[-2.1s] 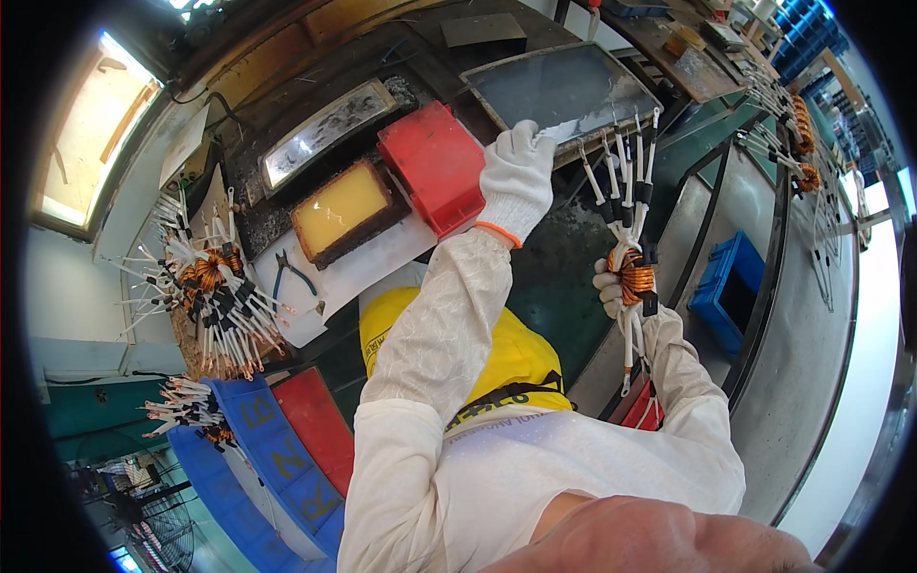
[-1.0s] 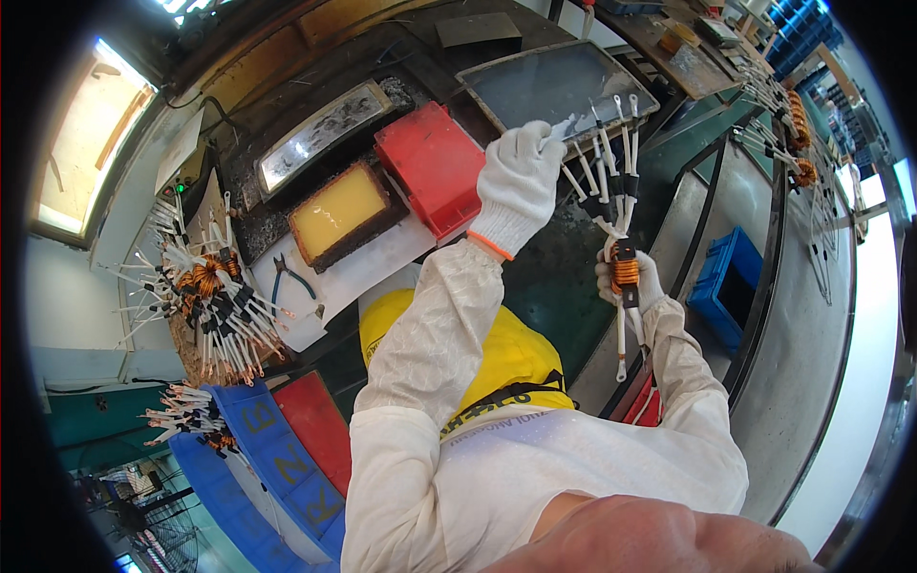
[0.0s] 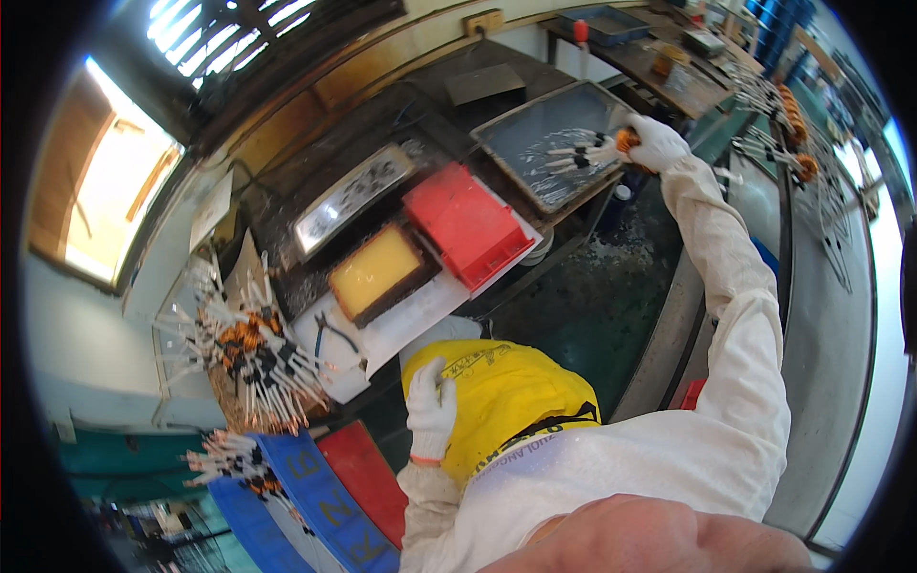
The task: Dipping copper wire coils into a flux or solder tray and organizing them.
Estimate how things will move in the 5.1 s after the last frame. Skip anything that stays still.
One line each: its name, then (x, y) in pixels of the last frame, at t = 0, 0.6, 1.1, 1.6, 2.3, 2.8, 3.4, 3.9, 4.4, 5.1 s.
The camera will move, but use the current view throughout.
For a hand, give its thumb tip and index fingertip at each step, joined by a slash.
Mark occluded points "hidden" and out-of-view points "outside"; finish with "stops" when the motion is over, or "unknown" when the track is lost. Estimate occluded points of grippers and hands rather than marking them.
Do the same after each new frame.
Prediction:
copper coil with white leads: (626, 140) (730, 126) (818, 256) (801, 235) (811, 206) (809, 215) stops
left hand: (448, 383)/(440, 363) (471, 372)/(471, 353) (485, 365)/(487, 351) (509, 367)/(512, 354) (525, 363)/(526, 353) (535, 357)/(534, 348) (491, 363)/(489, 354) (366, 380)/(359, 368) (297, 338)/(278, 350) (278, 344)/(274, 359)
right hand: (630, 148)/(627, 123) (735, 128)/(723, 109) (820, 261)/(830, 247) (815, 231)/(813, 234) (799, 220)/(815, 199) (792, 218)/(809, 217) (649, 253)/(654, 247) (611, 346)/(614, 344) (594, 351)/(600, 345) (582, 361)/(591, 355)

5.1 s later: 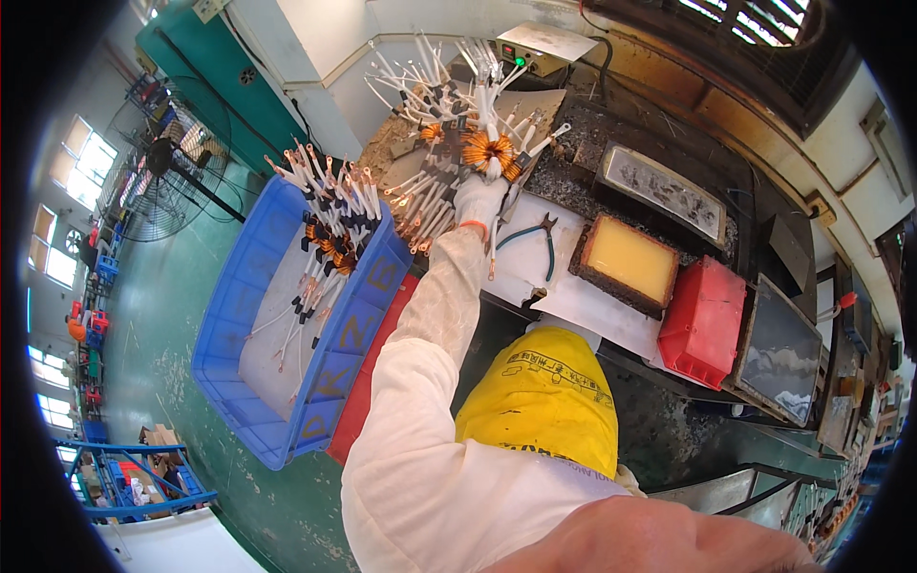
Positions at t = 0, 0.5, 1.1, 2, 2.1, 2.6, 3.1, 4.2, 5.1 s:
copper coil with white leads: (487, 152) (455, 110) (635, 371) (654, 413) (655, 429) (646, 454) (616, 444) (618, 443) (622, 438)
left hand: (499, 184)/(474, 184) (470, 151)/(437, 146) (599, 317)/(605, 306) (624, 355)/(633, 353) (635, 375)/(643, 372) (632, 410)/(650, 413) (545, 388)/(553, 379) (539, 394)/(559, 378) (540, 381)/(557, 377)
right hand: (611, 467)/(615, 469) (618, 460)/(615, 460) (803, 383)/(801, 336) (630, 537)/(623, 513) (682, 511)/(677, 482) (644, 445)/(654, 410) (604, 451)/(623, 421) (605, 452)/(619, 425) (610, 446)/(625, 418)

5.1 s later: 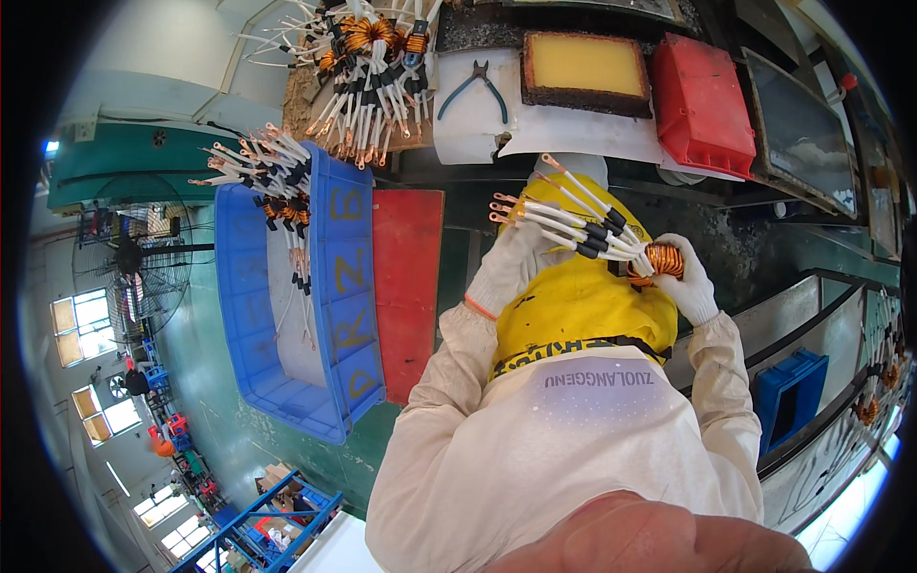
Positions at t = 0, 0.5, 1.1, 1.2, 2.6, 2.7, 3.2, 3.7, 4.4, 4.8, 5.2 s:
copper coil with white leads: (659, 261) (668, 251) (746, 156) (746, 151) (718, 84) (718, 84) (751, 79) (739, 60) (724, 46) stops
left hand: (540, 226)/(561, 216) (543, 241)/(557, 219) (680, 158)/(691, 139) (684, 154)/(693, 137) (709, 108)/(727, 115) (710, 107)/(728, 115) (737, 99)/(748, 102) (721, 67)/(729, 68) (701, 52)/(718, 60) stops
right hand: (657, 277)/(662, 241) (676, 270)/(672, 229) (760, 165)/(745, 117) (759, 159)/(744, 112) (723, 77)/(704, 50) (723, 77)/(705, 50) (754, 73)/(738, 40) (742, 52)/(736, 29) (726, 40)/(721, 21) (729, 42)/(722, 24) (723, 38)/(717, 20)

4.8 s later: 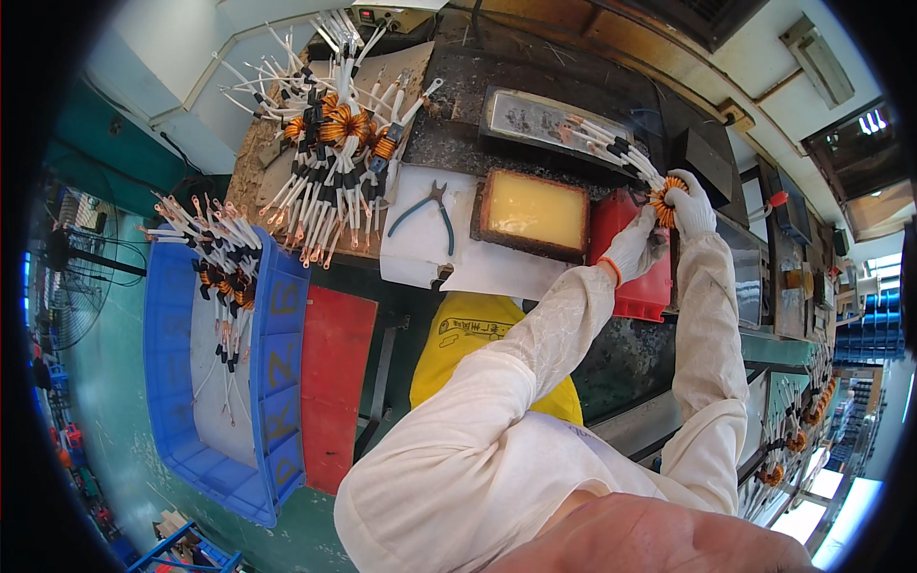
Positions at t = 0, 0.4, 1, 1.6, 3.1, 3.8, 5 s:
copper coil with white leads: (666, 202) (664, 198) (660, 196) (661, 196) (667, 203) (684, 224) (670, 284)
left hand: (647, 206)/(659, 215) (643, 204)/(660, 215) (640, 204)/(662, 212) (639, 205)/(660, 208) (648, 209)/(665, 221) (663, 226)/(673, 235) (611, 320)/(630, 293)
right hand: (673, 197)/(672, 176) (669, 194)/(669, 173) (662, 184)/(663, 166) (662, 181)/(661, 164) (672, 191)/(673, 172) (689, 217)/(692, 195) (659, 283)/(691, 279)

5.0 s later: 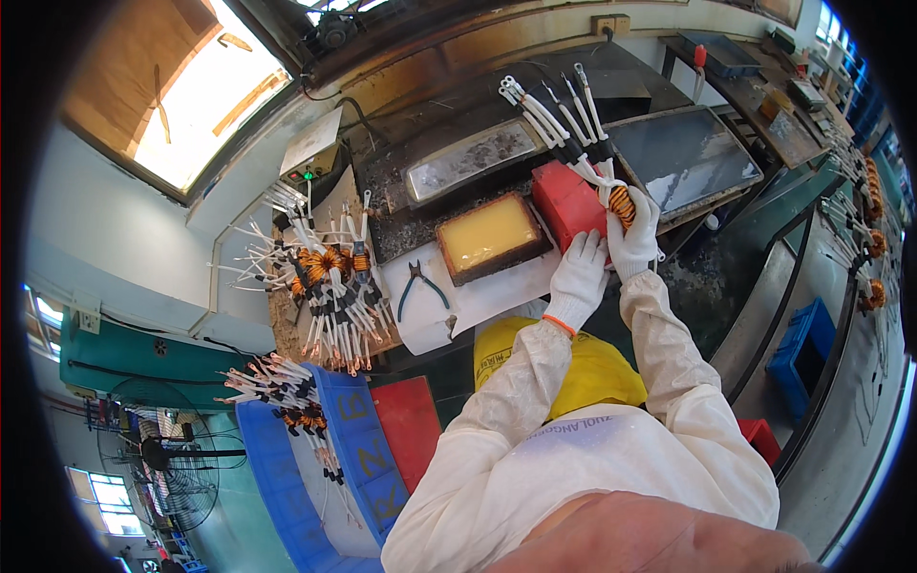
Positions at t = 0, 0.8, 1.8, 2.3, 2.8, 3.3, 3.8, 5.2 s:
copper coil with white leads: (622, 208) (640, 191) (646, 196) (639, 195) (631, 197) (698, 187) (751, 218) hidden
left hand: (605, 273)/(602, 240) (602, 270)/(598, 241) (610, 260)/(605, 240) (604, 252)/(598, 243) (598, 256)/(592, 249) (605, 253)/(598, 243) (605, 254)/(598, 244) (613, 255)/(609, 246)
right hand: (615, 214)/(633, 189) (624, 205)/(646, 183) (629, 207)/(653, 185) (623, 206)/(648, 183) (617, 209)/(642, 186) (688, 202)/(699, 173) (738, 223)/(742, 204) (651, 107)/(650, 88)

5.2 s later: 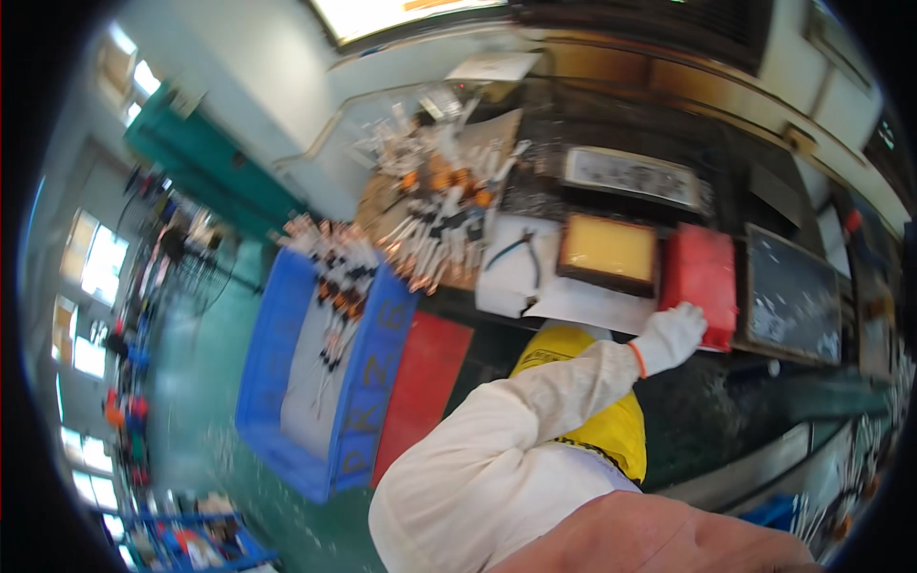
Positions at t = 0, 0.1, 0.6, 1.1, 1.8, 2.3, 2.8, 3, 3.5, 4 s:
left hand: (692, 338)/(694, 327) (690, 335)/(693, 321) (691, 337)/(694, 325) (673, 326)/(681, 312) (670, 324)/(677, 310) (683, 332)/(692, 318) (684, 336)/(690, 322) (630, 315)/(632, 294) (495, 247)/(477, 237) (470, 217)/(442, 212)
right hand: (792, 234)/(800, 217) (756, 204)/(764, 186) (749, 210)/(762, 192) unknown

